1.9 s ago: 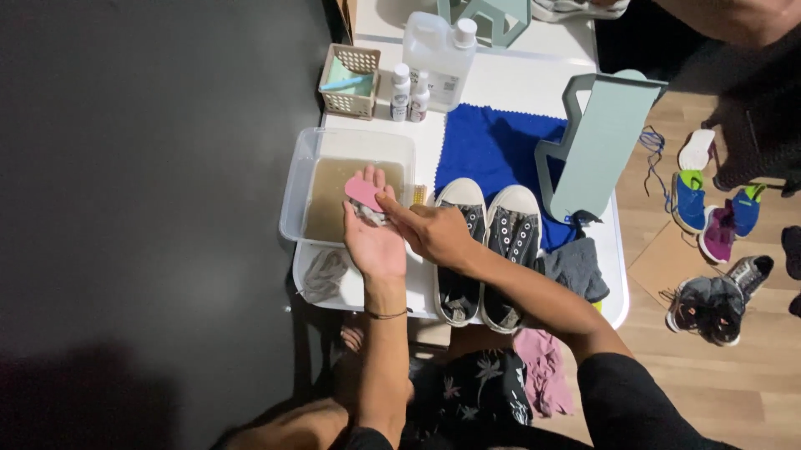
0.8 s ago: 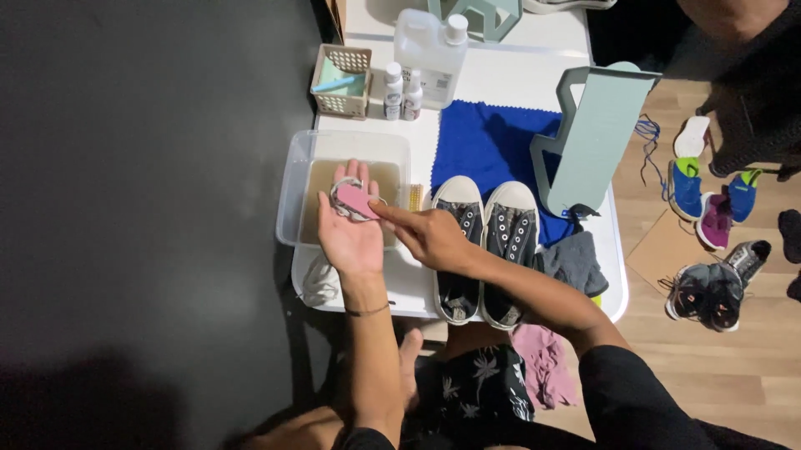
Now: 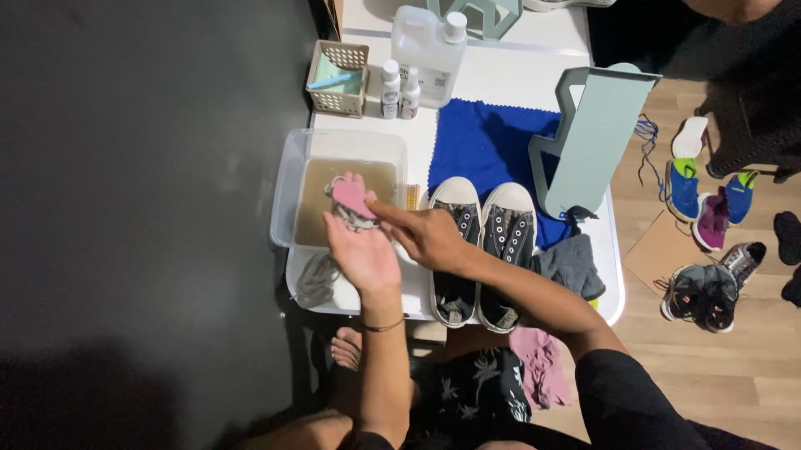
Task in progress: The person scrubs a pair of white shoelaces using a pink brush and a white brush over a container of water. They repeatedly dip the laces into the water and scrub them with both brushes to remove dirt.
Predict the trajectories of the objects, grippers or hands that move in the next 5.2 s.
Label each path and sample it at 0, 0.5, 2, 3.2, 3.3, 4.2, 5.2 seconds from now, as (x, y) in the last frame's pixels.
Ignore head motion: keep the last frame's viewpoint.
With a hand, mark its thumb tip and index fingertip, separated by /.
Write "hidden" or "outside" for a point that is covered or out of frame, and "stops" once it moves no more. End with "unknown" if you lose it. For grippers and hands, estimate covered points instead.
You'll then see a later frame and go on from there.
pink scrub brush: (362, 204) (351, 221) (362, 214) (375, 208) (371, 212) (377, 212) (374, 229)
white shoelace: (352, 215) (327, 211) (356, 229) (379, 226) (382, 232) (354, 225) (333, 227)
left hand: (316, 210)/(330, 178) (299, 208)/(309, 175) (316, 199)/(336, 199) (356, 209)/(370, 201) (363, 211)/(372, 198) (319, 210)/(339, 222) (330, 202)/(340, 192)
right hand: (391, 227)/(372, 207) (381, 237)/(360, 219) (390, 237)/(371, 215) (392, 230)/(387, 217) stops

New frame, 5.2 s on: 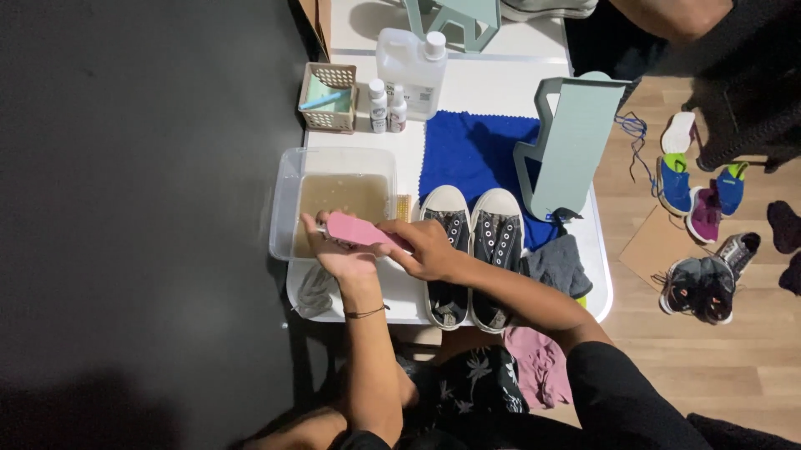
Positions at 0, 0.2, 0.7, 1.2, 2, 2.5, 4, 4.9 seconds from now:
pink scrub brush: (365, 234) (361, 232) (362, 215) (358, 225) (353, 235) (363, 204) (364, 223) (357, 230)
white shoelace: (328, 233) (334, 231) (350, 227) (348, 210) (339, 217) (355, 220) (372, 240) (339, 206)
left hand: (324, 209)/(333, 199) (328, 209)/(338, 198) (333, 206)/(344, 195) (318, 205)/(331, 176) (294, 212)/(316, 179) (326, 221)/(344, 191) (342, 210)/(350, 225) (307, 220)/(323, 197)
right hand: (383, 243)/(377, 225) (383, 241)/(376, 223) (386, 234)/(373, 212) (383, 241)/(372, 230) (378, 251)/(360, 236) (388, 226)/(369, 203) (386, 237)/(374, 208) (381, 241)/(367, 216)

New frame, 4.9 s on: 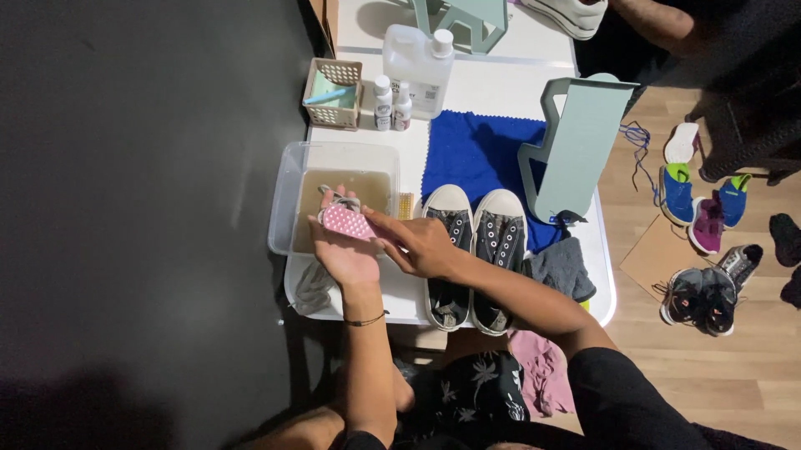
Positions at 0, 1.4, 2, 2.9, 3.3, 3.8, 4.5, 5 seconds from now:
pink scrub brush: (358, 226) (348, 237) (358, 214) (371, 192) (352, 228) (361, 219) (349, 235) (376, 179)
white shoelace: (340, 202) (317, 224) (334, 204) (366, 206) (319, 215) (328, 226) (324, 203) (379, 204)
left hand: (308, 215)/(325, 193) (294, 211)/(306, 177) (306, 207)/(321, 176) (361, 207)/(368, 191) (294, 209)/(300, 192) (301, 206)/(315, 237) (294, 206)/(309, 180) (390, 205)/(384, 179)
right hand: (381, 238)/(368, 212) (373, 251)/(358, 240) (383, 235)/(364, 209) (396, 218)/(378, 186) (380, 240)/(357, 226) (384, 232)/(364, 212) (377, 246)/(356, 230) (397, 209)/(384, 177)

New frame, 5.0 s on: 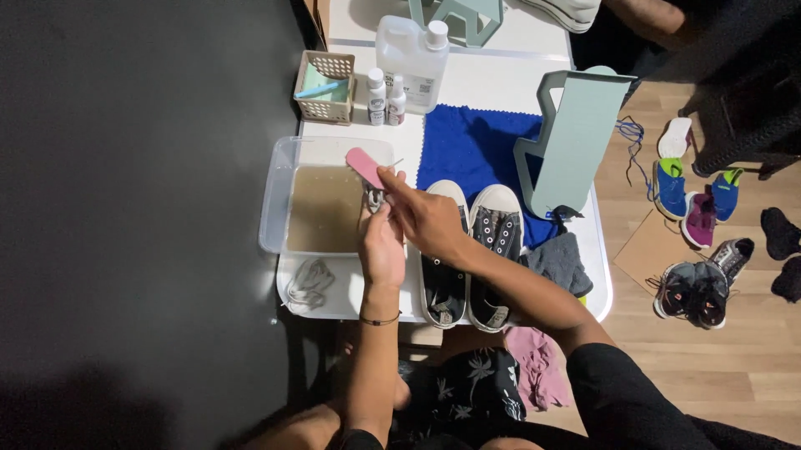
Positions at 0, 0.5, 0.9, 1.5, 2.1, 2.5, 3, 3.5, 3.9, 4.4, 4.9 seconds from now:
pink scrub brush: (373, 174) (407, 147) (392, 171) (405, 157) (405, 161) (414, 151) (399, 171) (374, 196) (387, 178) stops
white shoelace: (377, 199) (368, 193) (366, 195) (376, 198) (383, 192) (379, 185) (386, 203) (333, 197) (389, 211) (346, 197) (367, 207)
left hand: (388, 199)/(381, 173) (374, 197)/(370, 185) (372, 195)/(372, 194) (358, 196)/(334, 196) (374, 196)/(374, 189) (357, 191)/(357, 185) (393, 206)/(395, 198) (296, 195)/(295, 191) (384, 200)/(390, 195) (308, 200)/(307, 193) (366, 199)/(364, 199)
right hand: (395, 204)/(381, 171) (426, 177)/(410, 168) (384, 203)/(389, 191) (399, 181)/(401, 191) (401, 183)/(401, 194) (412, 176)/(409, 183) (392, 188)/(390, 196) (382, 211)/(383, 218) (390, 199)/(388, 206) (393, 199)/(394, 209) (397, 201)/(402, 213)

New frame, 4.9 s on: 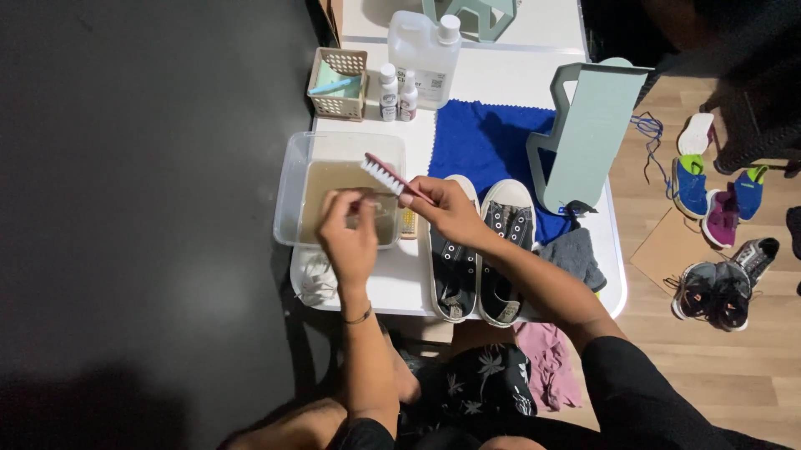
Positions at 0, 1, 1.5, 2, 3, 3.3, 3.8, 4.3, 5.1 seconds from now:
pink scrub brush: (393, 180) (401, 168) (386, 189) (390, 181) (480, 128) (484, 126) (489, 124) (501, 118) (386, 185)
white shoelace: (373, 205) (386, 195) (356, 203) (398, 223) (421, 184) (414, 183) (419, 180) (412, 179) (354, 208)
left hand: (372, 197)/(370, 197) (385, 199)/(385, 199) (329, 193)/(334, 186) (387, 196)/(387, 192) (400, 200)/(407, 194) (394, 198)/(398, 190) (390, 200)/(395, 195) (381, 200)/(382, 198) (306, 193)/(309, 187)
right hand: (403, 199)/(408, 211) (403, 192)/(405, 194) (387, 207)/(385, 204) (393, 201)/(395, 201) (458, 153)/(465, 150) (461, 151)/(467, 147) (463, 152)/(470, 145) (470, 145)/(478, 141) (397, 214)/(397, 208)

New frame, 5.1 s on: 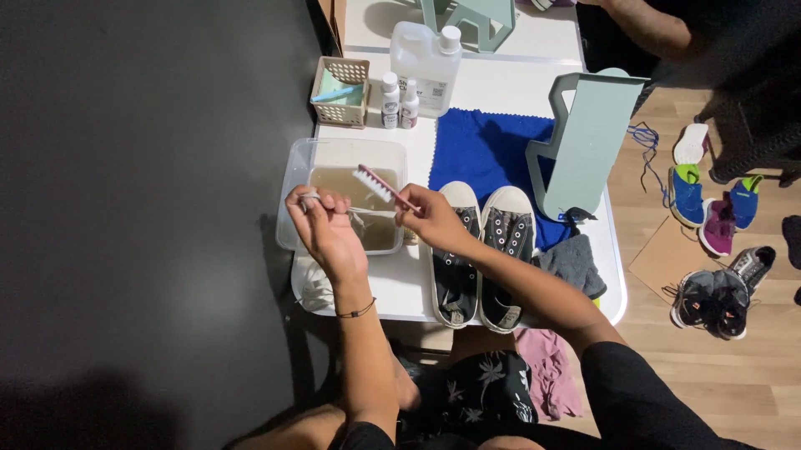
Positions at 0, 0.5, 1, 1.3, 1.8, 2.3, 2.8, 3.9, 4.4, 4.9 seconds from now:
pink scrub brush: (386, 189) (386, 187) (403, 181) (399, 185) (393, 184) (465, 127) (451, 129) (407, 190) (408, 187) (409, 179)
white shoelace: (354, 211) (349, 213) (398, 208) (382, 212) (384, 210) (405, 184) (378, 174) (396, 225) (392, 222) (401, 204)
left hand: (306, 197)/(309, 191) (332, 198)/(341, 182) (394, 199)/(403, 187) (398, 204)/(376, 173) (401, 205)/(377, 178) (379, 200)/(382, 191) (340, 191)/(341, 181) (399, 198)/(394, 192) (401, 200)/(397, 200) (402, 200)/(403, 195)
right hand: (396, 218)/(396, 212) (400, 209)/(398, 203) (406, 199)/(403, 192) (402, 201)/(402, 196) (404, 204)/(404, 201) (458, 151)/(454, 159) (444, 150)/(444, 159) (406, 206)/(406, 200) stops

